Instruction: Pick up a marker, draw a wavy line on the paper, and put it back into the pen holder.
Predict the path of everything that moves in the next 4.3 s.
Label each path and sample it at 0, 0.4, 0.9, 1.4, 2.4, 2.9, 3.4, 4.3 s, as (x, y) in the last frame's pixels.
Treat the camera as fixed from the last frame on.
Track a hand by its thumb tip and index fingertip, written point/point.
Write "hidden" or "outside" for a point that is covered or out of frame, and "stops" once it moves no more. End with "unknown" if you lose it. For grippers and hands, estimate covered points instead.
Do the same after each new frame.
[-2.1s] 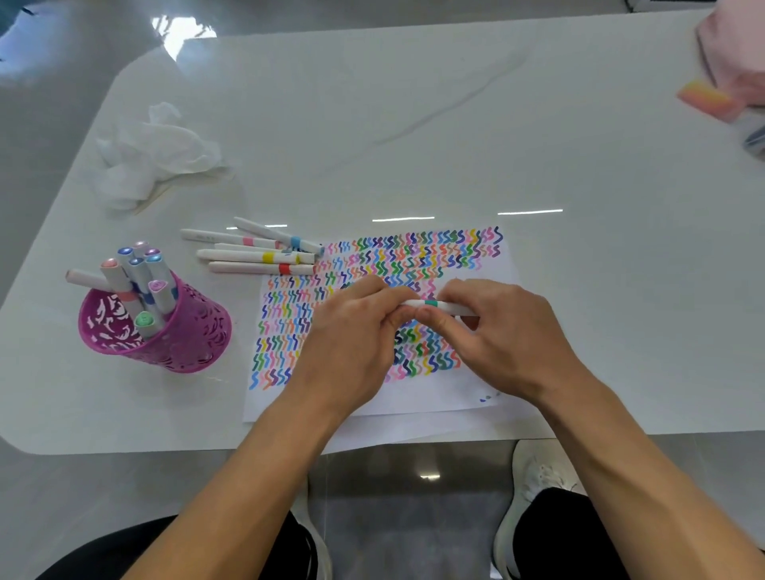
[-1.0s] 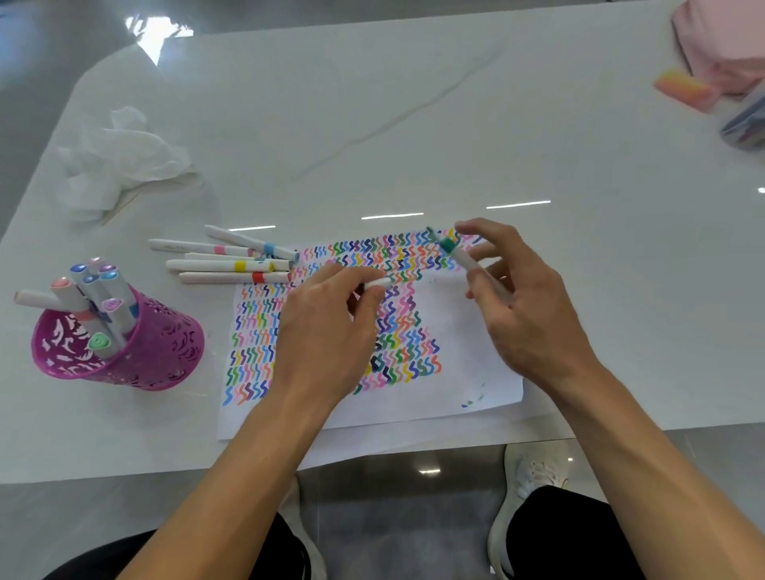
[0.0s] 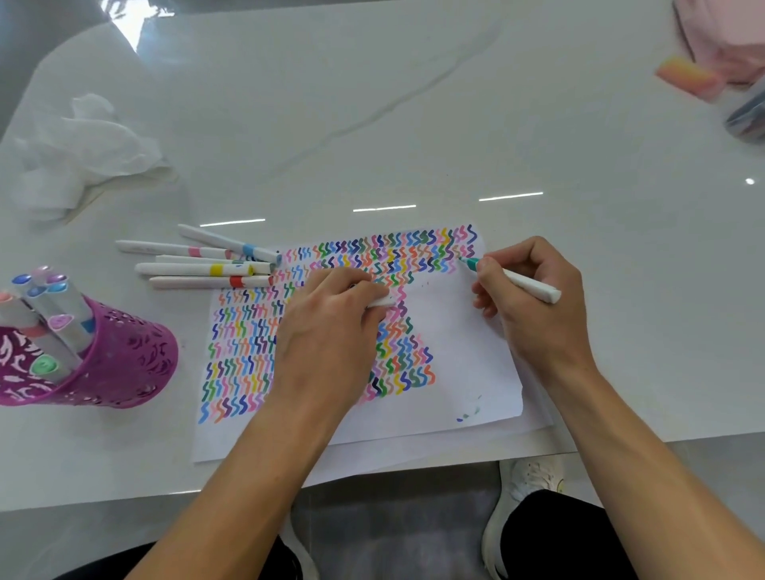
white marker with teal band: (514, 280) (511, 282) (520, 282) (498, 254) (452, 272) (433, 279) (285, 270) (110, 268)
left hand: (384, 303)/(382, 288) (383, 300)/(382, 287) (383, 301)/(381, 288) (387, 281)/(394, 267) (377, 291)/(393, 277) (376, 292)/(385, 280) (297, 270)/(283, 253) (76, 284)/(73, 240)
right hand: (482, 260)/(490, 267) (478, 263)/(484, 274) (486, 266)/(493, 276) (482, 240)/(459, 244) (440, 264)/(429, 271) (433, 272)/(413, 275) (445, 259)/(438, 252) (412, 270)/(409, 254)

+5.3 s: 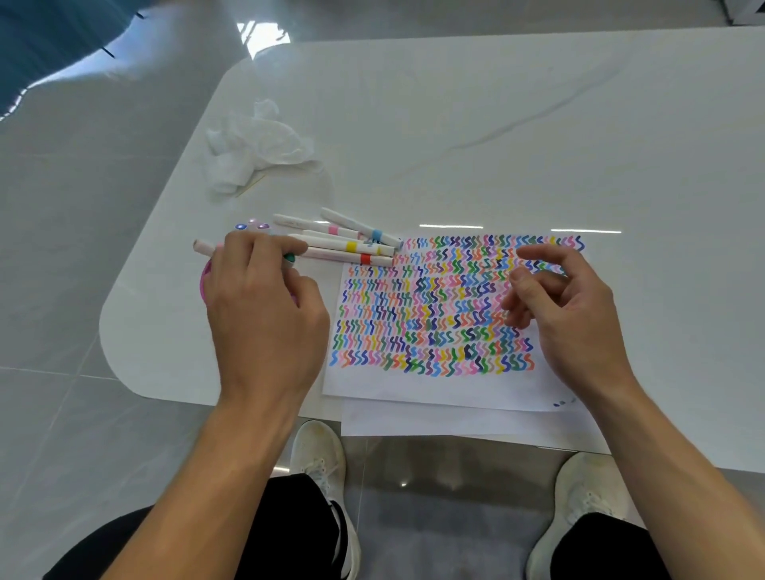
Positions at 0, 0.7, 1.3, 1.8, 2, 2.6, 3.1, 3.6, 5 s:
white marker with teal band: (288, 259) (273, 278) stops
white marker with red band: (347, 257) (347, 257) (347, 257) (349, 261) (353, 265) (524, 256) (552, 285) (556, 306) (650, 279)
left hand: (285, 269)/(300, 244) (380, 270)/(394, 236) (376, 269)/(384, 249) (391, 282)/(410, 260) (397, 277)/(406, 270) (505, 260)/(519, 248) (509, 278)/(521, 269) (508, 291)/(516, 287) (501, 300)/(504, 287)
right hand: (518, 268)/(516, 255) (530, 267)/(528, 254) (547, 265)/(547, 250) (550, 266)/(550, 251) (548, 267)/(548, 253) (496, 290)/(498, 258) (531, 291)/(535, 277) (517, 300)/(539, 325) (608, 261)/(628, 266)

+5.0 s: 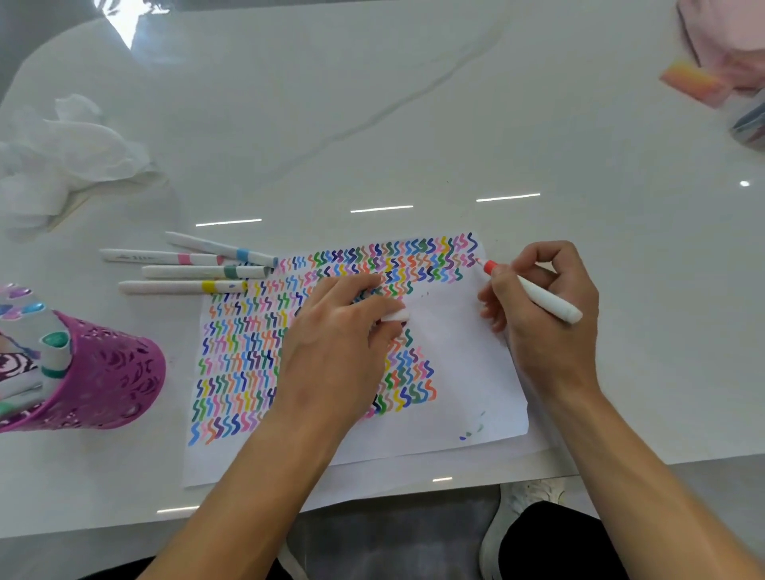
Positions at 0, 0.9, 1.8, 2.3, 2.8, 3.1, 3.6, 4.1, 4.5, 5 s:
white marker with red band: (533, 293) (525, 297) (500, 278) (444, 285) (433, 295) (414, 299) (108, 265) outside (6, 297) (7, 343)
left hand: (393, 321)/(396, 304) (394, 321)/(393, 306) (382, 312)/(393, 299) (369, 315)/(384, 299) (363, 312)/(374, 298) (360, 312)/(367, 301) (130, 258)/(106, 226) outside (9, 306)/outside (83, 330)/(91, 304)
right hand: (498, 263)/(517, 267) (480, 281)/(499, 290) (462, 260)/(451, 272) (412, 274)/(405, 289) (407, 281)/(393, 298) (400, 286)/(380, 303) (427, 271)/(425, 281) (419, 277)/(418, 279) (411, 277)/(408, 278) (438, 263)/(426, 255)

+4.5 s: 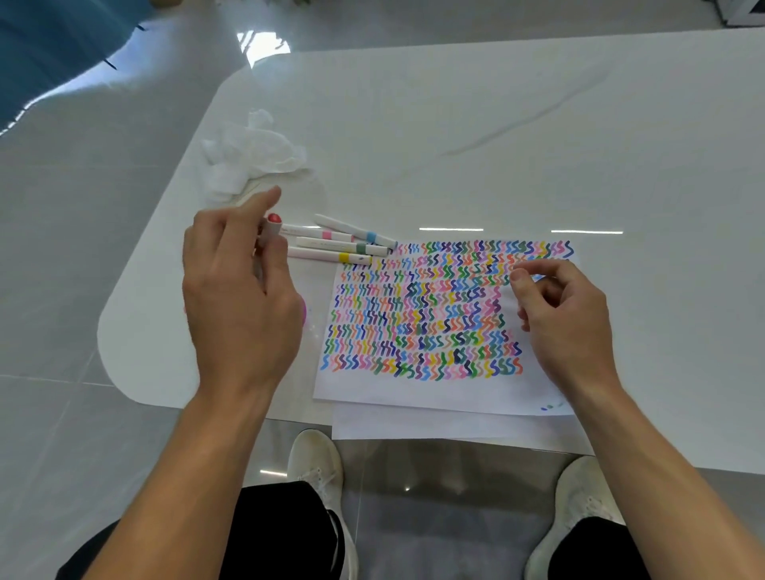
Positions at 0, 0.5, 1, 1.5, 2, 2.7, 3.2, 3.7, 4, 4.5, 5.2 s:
white marker with red band: (270, 230) (257, 261) (245, 289) stops
white marker with yellow band: (327, 256) (327, 256) (327, 256) (311, 252) (334, 260) (500, 261) (518, 297) (527, 320) (533, 320) (540, 319) (558, 272)
left hand: (270, 235)/(275, 187) (292, 263)/(295, 248) (368, 284)/(386, 249) (351, 286)/(360, 247) (369, 278)/(383, 265) (494, 257)/(492, 232) (491, 292)/(498, 280) (501, 309)/(505, 303) (502, 309)/(507, 301) (496, 304)/(507, 295) (483, 271)/(483, 265)
right hand: (516, 266)/(513, 266) (542, 255)/(531, 250) (551, 261)/(538, 255) (563, 263)/(550, 264) (563, 265)/(550, 266) (501, 286)/(498, 248) (503, 302)/(509, 303) (507, 318)/(538, 340) (508, 318)/(553, 349) (516, 313)/(572, 356) (583, 270)/(555, 239)

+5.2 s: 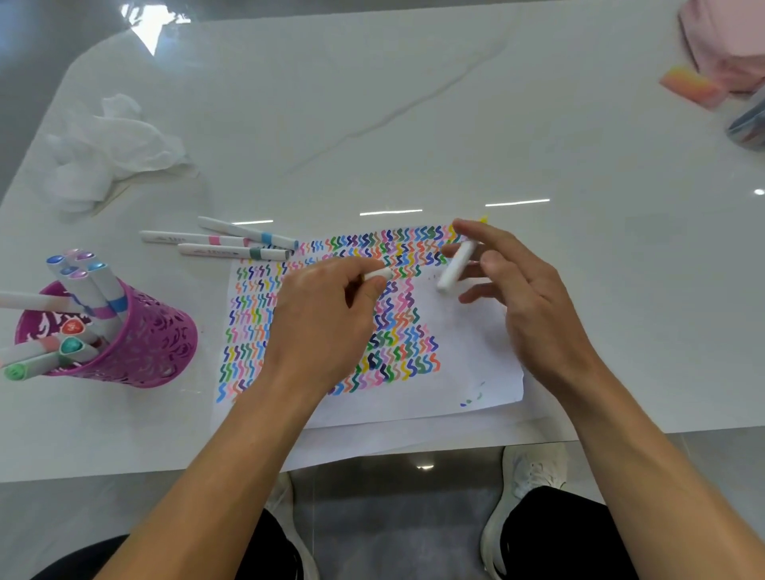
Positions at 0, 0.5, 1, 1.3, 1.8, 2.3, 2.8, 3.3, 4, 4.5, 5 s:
white marker with yellow band: (459, 261) (491, 279) (473, 285) (469, 285) (472, 293) (494, 238) (476, 253) (450, 259) (424, 268) (230, 227) (119, 246)
left hand: (385, 268)/(386, 260) (391, 300)/(394, 285) (390, 301)/(395, 290) (389, 301)/(394, 290) (391, 300)/(394, 292) (395, 285)/(398, 271) (396, 291)/(405, 275) (386, 292)/(401, 282) (375, 272)/(379, 262) (229, 225)/(217, 185) (104, 257)/(90, 196)
right hand: (486, 256)/(456, 225) (461, 261)/(457, 257) (438, 264)/(450, 274) (435, 266)/(447, 278) (434, 278)/(449, 287) (452, 246)/(447, 238) (448, 255)/(441, 257) (424, 260)/(422, 267) (409, 263)/(395, 285) (447, 238)/(446, 247) (450, 244)/(447, 252)

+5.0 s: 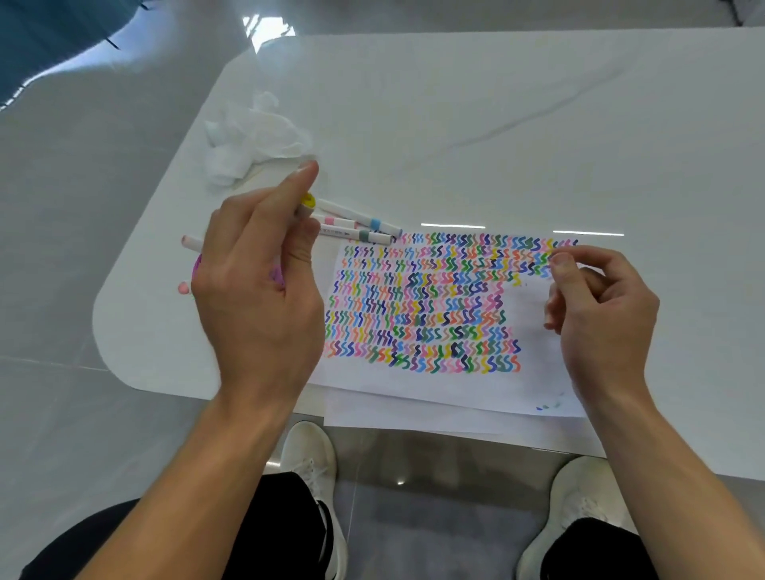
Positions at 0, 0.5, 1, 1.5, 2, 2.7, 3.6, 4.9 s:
white marker with yellow band: (304, 209) (269, 255) (269, 260) stops
white marker with dark green band: (349, 233) (349, 233) (349, 233) (349, 233) (327, 232) (467, 264) (528, 267) (587, 269)
left hand: (299, 216)/(302, 167) (272, 251)/(282, 224) (313, 252)/(318, 214) (373, 268)/(388, 237) (373, 257)/(386, 234) (465, 257)/(472, 251) (498, 259)/(503, 241) (497, 269)/(499, 261)
right hand: (564, 250)/(560, 257) (550, 254)/(546, 257) (548, 255)/(543, 257) (547, 260)/(541, 259) (542, 271)/(537, 267) (529, 274)/(524, 268) (525, 271)/(514, 258) (576, 279)/(570, 238)

